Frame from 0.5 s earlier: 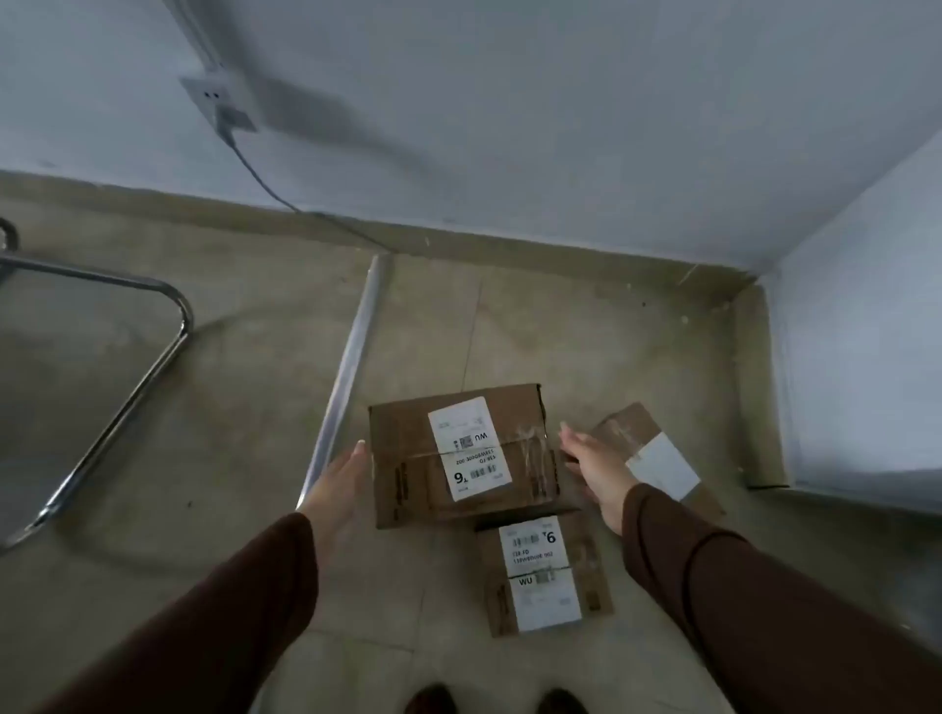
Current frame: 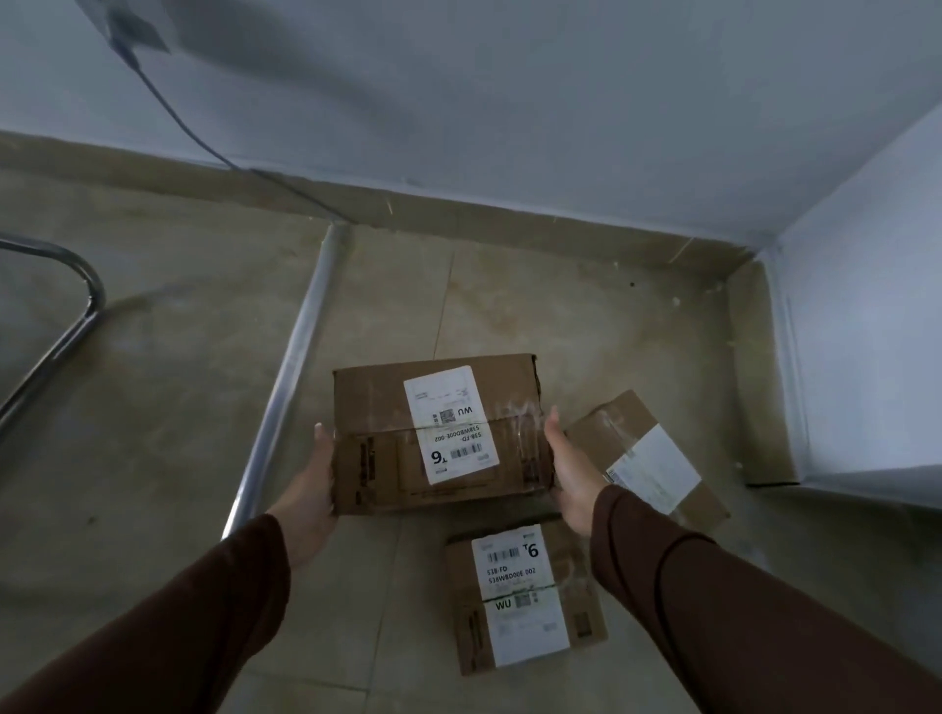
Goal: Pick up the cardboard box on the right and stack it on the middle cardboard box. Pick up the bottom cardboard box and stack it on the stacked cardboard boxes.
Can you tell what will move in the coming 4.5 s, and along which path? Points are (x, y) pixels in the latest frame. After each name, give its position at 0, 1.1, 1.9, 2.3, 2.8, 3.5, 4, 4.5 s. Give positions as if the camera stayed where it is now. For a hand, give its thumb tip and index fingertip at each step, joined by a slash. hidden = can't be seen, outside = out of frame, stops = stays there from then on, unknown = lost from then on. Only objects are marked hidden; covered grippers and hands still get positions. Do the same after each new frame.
large cardboard box with printed label: (440, 433) (466, 482) stops
cardboard box with mostly blank white label: (648, 468) (674, 478) (602, 366) (491, 413) (482, 422) (504, 492) stops
small square SF cardboard box: (525, 593) (525, 593) (525, 593) (525, 593) (525, 593) (520, 602) (533, 447) (484, 388)
left hand: (327, 421)/(379, 437) (656, 377)/(629, 388) (438, 319)/(462, 345) (354, 368)/(403, 400) (338, 391)/(386, 404) (433, 559)/(473, 571) (319, 350)/(434, 392) (331, 293)/(423, 348)
right hand: (547, 404)/(537, 417) (768, 496)/(717, 511) (703, 352)/(629, 358) (598, 358)/(543, 377) (588, 377)/(544, 393) (604, 528)/(563, 551) (743, 343)/(611, 395) (637, 272)/(551, 345)

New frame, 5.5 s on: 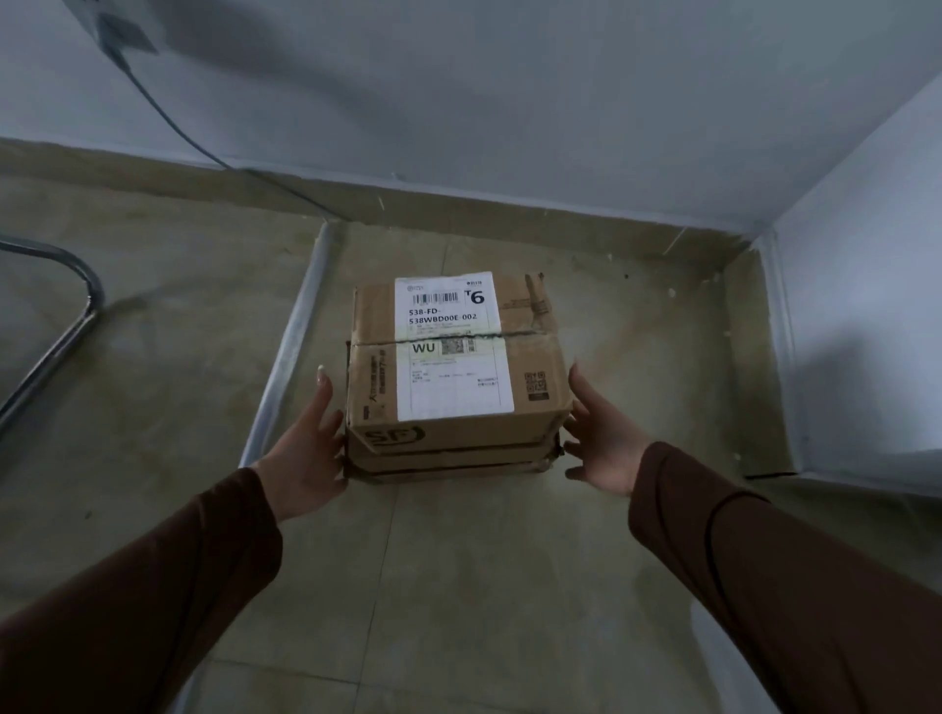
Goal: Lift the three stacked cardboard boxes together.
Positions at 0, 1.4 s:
large cardboard box with printed label: (453, 465) (550, 315)
cardboard box with mostly blank white label: (453, 452) (572, 269)
small square SF cardboard box: (456, 355) (586, 203)
left hand: (332, 372)/(380, 411) (461, 185)/(508, 243)
right hand: (572, 356)/(557, 393) (684, 249)/(634, 250)

